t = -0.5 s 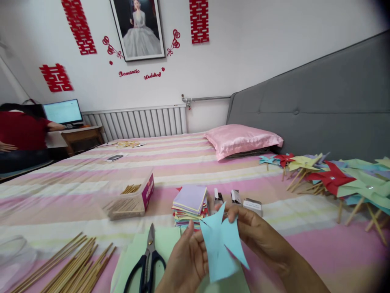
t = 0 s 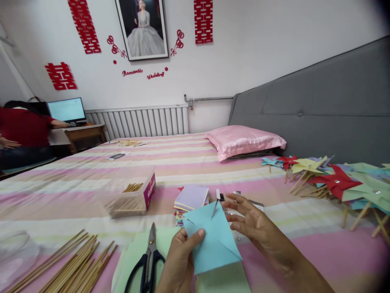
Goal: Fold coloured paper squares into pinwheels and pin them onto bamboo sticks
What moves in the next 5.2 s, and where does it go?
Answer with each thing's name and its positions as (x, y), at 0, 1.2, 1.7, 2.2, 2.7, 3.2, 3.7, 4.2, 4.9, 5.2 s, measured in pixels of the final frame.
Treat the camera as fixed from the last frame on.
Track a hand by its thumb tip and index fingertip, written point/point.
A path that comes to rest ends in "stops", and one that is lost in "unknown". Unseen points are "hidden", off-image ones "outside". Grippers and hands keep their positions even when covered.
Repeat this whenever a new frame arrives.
light blue paper square: (211, 238) (215, 249) (216, 250) (216, 251) (211, 242) (210, 239) (213, 243) stops
left hand: (206, 229)/(206, 220) (213, 240)/(213, 239) (214, 239)/(217, 239) (215, 240)/(217, 240) (210, 236)/(208, 232) (208, 234)/(207, 226) (208, 231)/(212, 233) (210, 235)/(211, 240) stops
right hand: (233, 221)/(229, 198) (227, 255)/(229, 260) (221, 254)/(225, 258) (219, 249)/(227, 254) (217, 243)/(222, 235) (214, 230)/(217, 202) (217, 231)/(219, 200) (218, 233)/(215, 204) (218, 229)/(214, 227) (219, 232)/(217, 236)

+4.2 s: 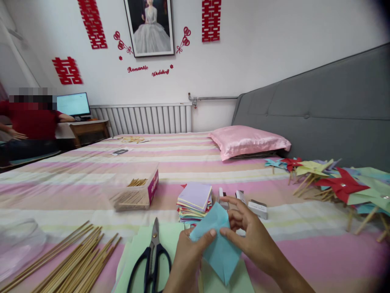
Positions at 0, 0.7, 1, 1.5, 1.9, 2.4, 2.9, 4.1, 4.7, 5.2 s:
light blue paper square: (218, 238) (217, 238) (217, 239) (218, 238) (218, 238) (216, 234) (201, 227) (201, 226) stops
left hand: (215, 230)/(215, 235) (216, 231)/(214, 232) (216, 231)/(216, 232) (215, 229)/(216, 231) (217, 235)/(215, 232) (217, 231)/(214, 224) (200, 221)/(198, 218) (202, 224)/(199, 222) (204, 223)/(201, 221) (206, 225)/(203, 220)
right hand: (222, 228)/(220, 200) (222, 224)/(219, 222) (223, 227)/(221, 231) (224, 228)/(223, 235) (223, 227)/(221, 232) (224, 218)/(224, 192) (225, 241)/(216, 239) (209, 227)/(210, 235) (209, 224)/(214, 234) (210, 223)/(218, 236)

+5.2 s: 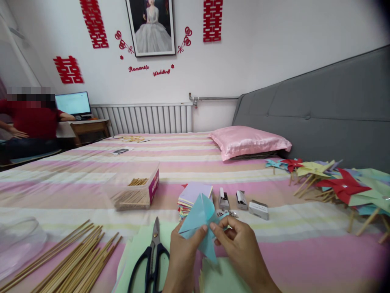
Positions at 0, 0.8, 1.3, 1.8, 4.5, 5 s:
light blue paper square: (204, 224) (205, 224) (206, 224) (215, 228) (207, 229) (208, 229)
left hand: (208, 225)/(204, 220) (208, 224)/(205, 221) (208, 223)/(206, 219) (209, 222)/(213, 223) (207, 223)/(208, 220) (207, 223)/(207, 221)
right hand: (211, 223)/(219, 235) (212, 223)/(220, 235) (211, 223)/(221, 216) (220, 220)/(224, 202) unknown

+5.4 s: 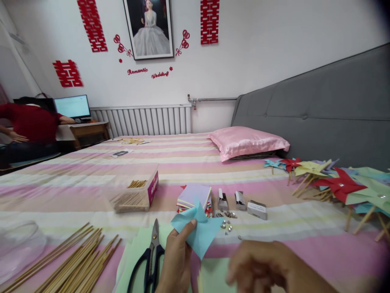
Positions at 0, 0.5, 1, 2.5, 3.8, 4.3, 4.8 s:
light blue paper square: (200, 225) (200, 228) (200, 226) (206, 226) (220, 246) (221, 246) (217, 241)
left hand: (197, 219)/(196, 217) (198, 221)/(196, 219) (200, 222)/(199, 217) (207, 223)/(204, 208) (222, 243)/(216, 248) (223, 244)/(217, 247) (217, 234)/(215, 237)

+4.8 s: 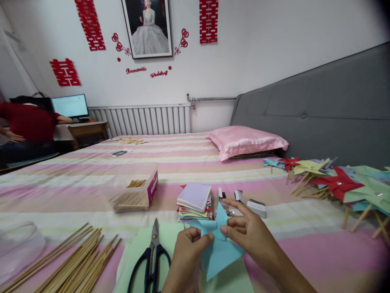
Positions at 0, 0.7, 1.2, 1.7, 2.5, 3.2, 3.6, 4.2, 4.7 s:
light blue paper square: (218, 239) (200, 227) (200, 227) (202, 224) (206, 223) stops
silver thumbtack: hidden hidden hidden hidden hidden hidden (239, 236) (236, 234) (235, 226)
left hand: (217, 233)/(215, 236) (201, 222)/(198, 224) (201, 223)/(198, 227) (203, 223)/(202, 226) (207, 222)/(211, 227) (206, 222)/(204, 225) stops
right hand: (222, 226)/(223, 202) (221, 250)/(206, 243) (208, 250)/(198, 246) (208, 231)/(208, 237) (212, 226)/(214, 235) (222, 216)/(224, 218) (243, 226)/(236, 224) (244, 233)/(238, 236) (240, 226)/(236, 228)

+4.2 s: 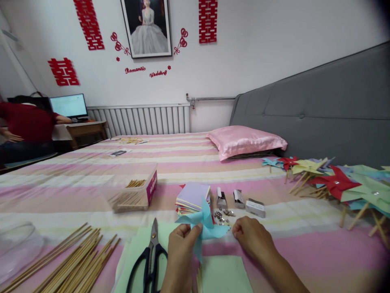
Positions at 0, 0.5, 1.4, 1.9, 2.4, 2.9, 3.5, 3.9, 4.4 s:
silver thumbtack: (235, 234) (233, 225) (227, 215) (224, 209) (207, 232) (208, 231) (208, 229) (207, 227) hidden
left hand: (203, 223)/(203, 227) (202, 223)/(202, 228) (203, 223)/(202, 229) (204, 223)/(202, 230) (206, 225)/(205, 229) (208, 224)/(208, 231) (208, 225)/(209, 233) (206, 224)/(208, 229) (208, 224)/(208, 233)
right hand: (243, 233)/(237, 235) (239, 225)/(235, 228) (230, 218)/(227, 217) (227, 212)/(221, 210) (209, 233)/(201, 230) (211, 234)/(203, 227) (211, 232)/(204, 227) stops

